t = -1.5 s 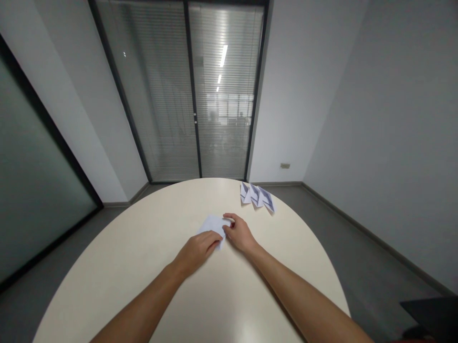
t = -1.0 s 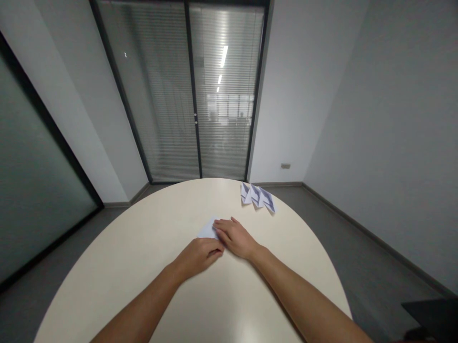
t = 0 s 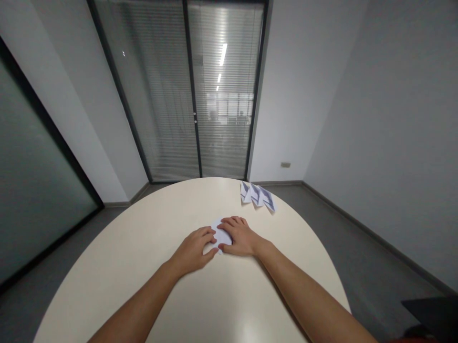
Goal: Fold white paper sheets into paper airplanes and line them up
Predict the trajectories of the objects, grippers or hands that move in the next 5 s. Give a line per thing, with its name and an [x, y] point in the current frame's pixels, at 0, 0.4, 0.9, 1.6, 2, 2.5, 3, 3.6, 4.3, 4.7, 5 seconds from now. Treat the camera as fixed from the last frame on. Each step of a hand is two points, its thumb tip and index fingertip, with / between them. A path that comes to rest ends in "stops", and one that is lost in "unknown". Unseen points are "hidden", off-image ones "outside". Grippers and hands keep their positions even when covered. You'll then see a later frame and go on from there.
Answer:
white folded paper: [219, 236] [218, 234] [219, 234] [215, 229] [214, 226] [212, 229] [214, 231] [215, 232] [215, 236] [218, 239] [219, 240]
left hand: [215, 249]/[218, 243] [214, 249]/[220, 244] [213, 248]/[221, 246] [208, 238]/[214, 236] [209, 242]/[217, 236] [211, 255]/[221, 248] [209, 248]/[215, 240] [208, 244]/[213, 241] [206, 236]/[209, 237] [205, 234]/[209, 231] [206, 236]/[209, 231]
right hand: [220, 249]/[217, 227] [220, 243]/[219, 223] [218, 240]/[217, 222] [217, 247]/[218, 224] [221, 248]/[216, 242] [226, 240]/[220, 234] [224, 241]/[218, 238] [223, 235]/[221, 237] [225, 229]/[222, 232] [226, 225]/[224, 227] [227, 230]/[226, 226]

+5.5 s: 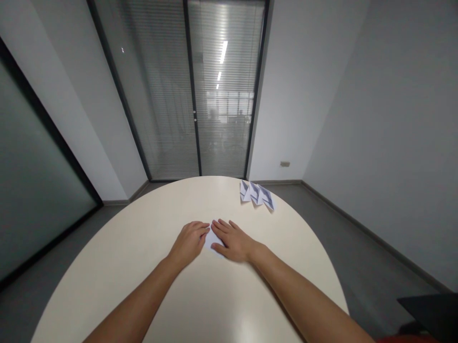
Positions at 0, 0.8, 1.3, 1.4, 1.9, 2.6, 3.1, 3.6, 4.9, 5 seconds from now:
left hand: [205, 234]/[213, 230] [210, 248]/[218, 237] [208, 252]/[212, 234] [208, 253]/[212, 236] [207, 259]/[211, 238] [208, 263]/[212, 237] [200, 242]/[208, 237] [201, 234]/[205, 234] [195, 234]/[202, 233] [196, 234]/[202, 233]
right hand: [213, 246]/[210, 226] [225, 237]/[216, 224] [230, 230]/[222, 225] [230, 229]/[222, 227] [227, 233]/[222, 233] [226, 228]/[222, 229] [227, 229]/[221, 228] [224, 229]/[222, 229] [228, 225]/[220, 223] [226, 224]/[220, 223]

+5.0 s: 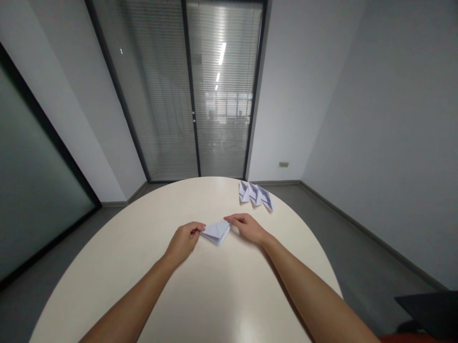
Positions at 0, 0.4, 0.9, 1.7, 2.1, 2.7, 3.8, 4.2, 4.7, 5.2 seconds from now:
left hand: [199, 230]/[205, 230] [206, 234]/[209, 229] [216, 242]/[222, 228] [214, 234]/[215, 226] [219, 236]/[222, 230] [214, 236]/[214, 225] [207, 232]/[211, 230] [222, 251]/[219, 236] [211, 240]/[218, 232] [208, 232]/[212, 229]
right hand: [229, 220]/[223, 220] [228, 226]/[225, 222] [223, 229]/[218, 218] [226, 229]/[225, 220] [223, 231]/[226, 224] [222, 237]/[224, 227] [225, 247]/[216, 226] [223, 241]/[221, 225] [225, 236]/[229, 227] [226, 228]/[229, 228]

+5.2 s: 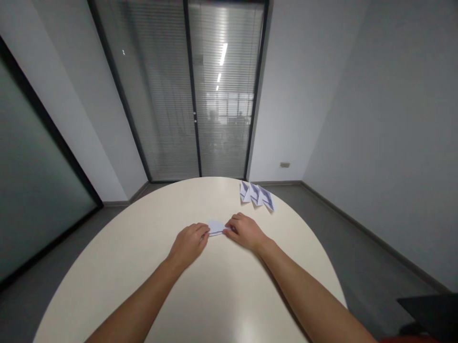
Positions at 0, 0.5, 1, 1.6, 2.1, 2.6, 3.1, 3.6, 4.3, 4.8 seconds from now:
white folded paper: [215, 229] [213, 225] [216, 225] [219, 228] [216, 233] stops
left hand: [207, 234]/[211, 231] [202, 225]/[206, 222] [209, 225]/[213, 220] [214, 238]/[222, 235] [212, 236]/[216, 227] [214, 244]/[216, 231] [212, 236]/[216, 231] [216, 247]/[216, 231] [211, 243]/[216, 233] [212, 241]/[215, 226]
right hand: [224, 230]/[228, 230] [224, 225]/[226, 230] [224, 225]/[221, 227] [226, 223]/[223, 219] [220, 243]/[216, 228] [218, 247]/[213, 230] [221, 232]/[215, 230] [219, 255]/[211, 228] [221, 240]/[216, 226] [221, 241]/[218, 226]

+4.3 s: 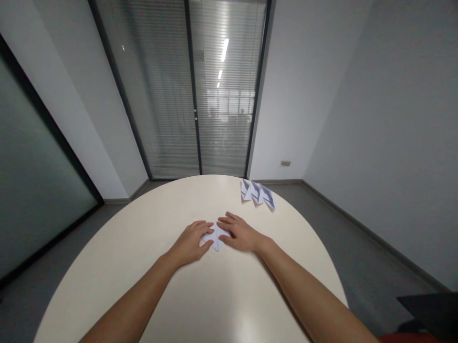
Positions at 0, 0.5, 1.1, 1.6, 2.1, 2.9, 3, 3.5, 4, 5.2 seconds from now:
white folded paper: [216, 236] [216, 234] [216, 223] [216, 226] [212, 223] [218, 220] [219, 221] [214, 223] [217, 222] [218, 227]
left hand: [210, 241]/[215, 231] [211, 239]/[215, 224] [212, 221]/[214, 221] [209, 221]/[211, 222] [194, 218]/[195, 217] [198, 222]/[201, 221] [199, 223]/[203, 222] [198, 229]/[205, 223] [213, 238]/[221, 225] [213, 243]/[219, 223]
right hand: [221, 239]/[215, 225] [220, 240]/[217, 224] [220, 218]/[217, 216] [223, 217]/[221, 217] [232, 216]/[227, 209] [227, 229]/[225, 206] [226, 231]/[224, 207] [224, 225]/[223, 224] [219, 234]/[217, 219] [218, 237]/[217, 220]

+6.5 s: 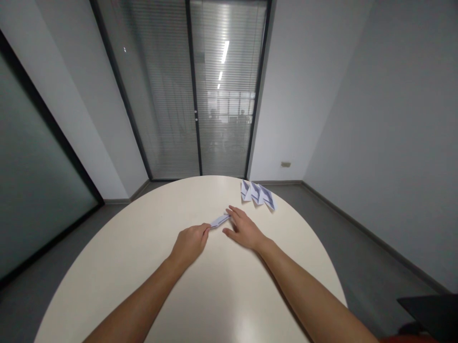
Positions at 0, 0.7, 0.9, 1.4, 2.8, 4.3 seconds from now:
white folded paper: [219, 221] [221, 217] [221, 216] [230, 198] [240, 189] [240, 189]
left hand: [208, 230]/[211, 229] [215, 216]/[214, 214] [215, 219]/[217, 218] [214, 221]/[214, 217] [225, 240]/[225, 223] [225, 239]/[224, 221]
right hand: [225, 231]/[226, 210] [215, 244]/[218, 213] [229, 229]/[220, 214] [234, 208]/[229, 201] [230, 230]/[233, 214] [232, 232]/[235, 216]

